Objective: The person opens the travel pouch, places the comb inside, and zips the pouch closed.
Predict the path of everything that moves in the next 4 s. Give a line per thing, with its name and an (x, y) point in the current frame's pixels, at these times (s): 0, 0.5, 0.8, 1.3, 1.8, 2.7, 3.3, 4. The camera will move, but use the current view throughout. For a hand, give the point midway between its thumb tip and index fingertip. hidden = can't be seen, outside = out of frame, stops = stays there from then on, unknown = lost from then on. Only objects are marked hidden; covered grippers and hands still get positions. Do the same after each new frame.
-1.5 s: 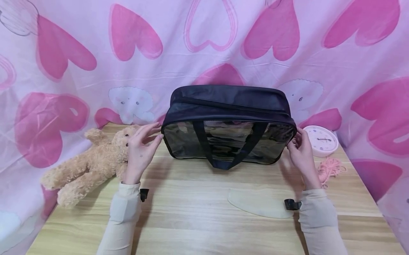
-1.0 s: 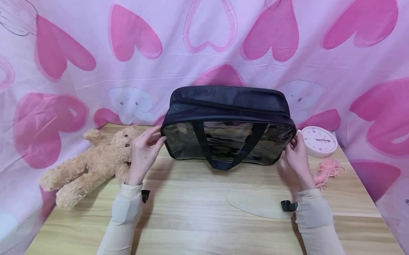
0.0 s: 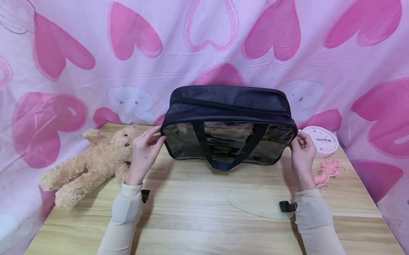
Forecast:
right hand: (295, 133) (298, 133) (300, 131) (302, 129) (307, 123) (305, 117) (300, 111) (292, 104)

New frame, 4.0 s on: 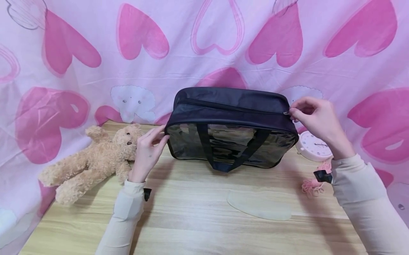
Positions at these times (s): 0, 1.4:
right hand: (293, 109) (273, 99)

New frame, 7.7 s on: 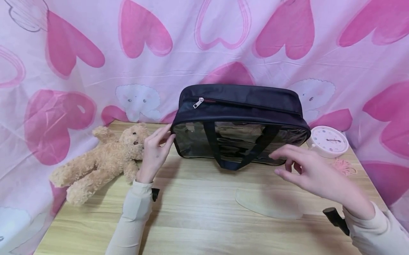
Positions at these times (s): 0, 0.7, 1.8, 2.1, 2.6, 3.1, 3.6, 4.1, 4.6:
cream plastic comb: (269, 203) (269, 203) (268, 203) (269, 203) (269, 203) (268, 199) (268, 196) (272, 190) (281, 177)
right hand: (275, 166) (284, 189) (288, 208) (289, 210) (291, 204) (293, 201) (296, 198) (305, 192) (319, 180)

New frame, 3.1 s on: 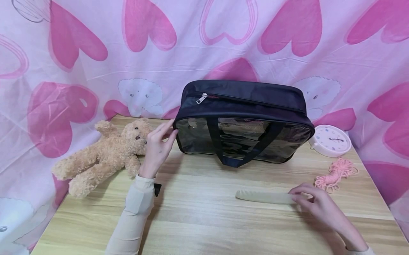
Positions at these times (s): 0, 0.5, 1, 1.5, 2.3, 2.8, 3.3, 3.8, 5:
cream plastic comb: (269, 197) (270, 194) (274, 188) (284, 175) (296, 162) (314, 146) (321, 130) (328, 114) (299, 107)
right hand: (294, 199) (297, 196) (307, 191) (322, 179) (345, 169) (366, 149) unknown

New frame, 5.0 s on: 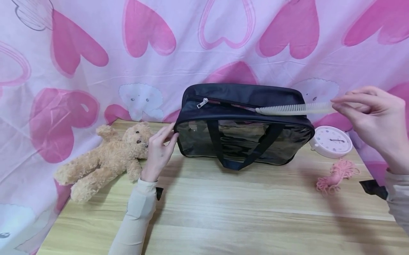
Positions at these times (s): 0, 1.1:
cream plastic comb: (298, 109) (285, 111)
right hand: (339, 102) (295, 102)

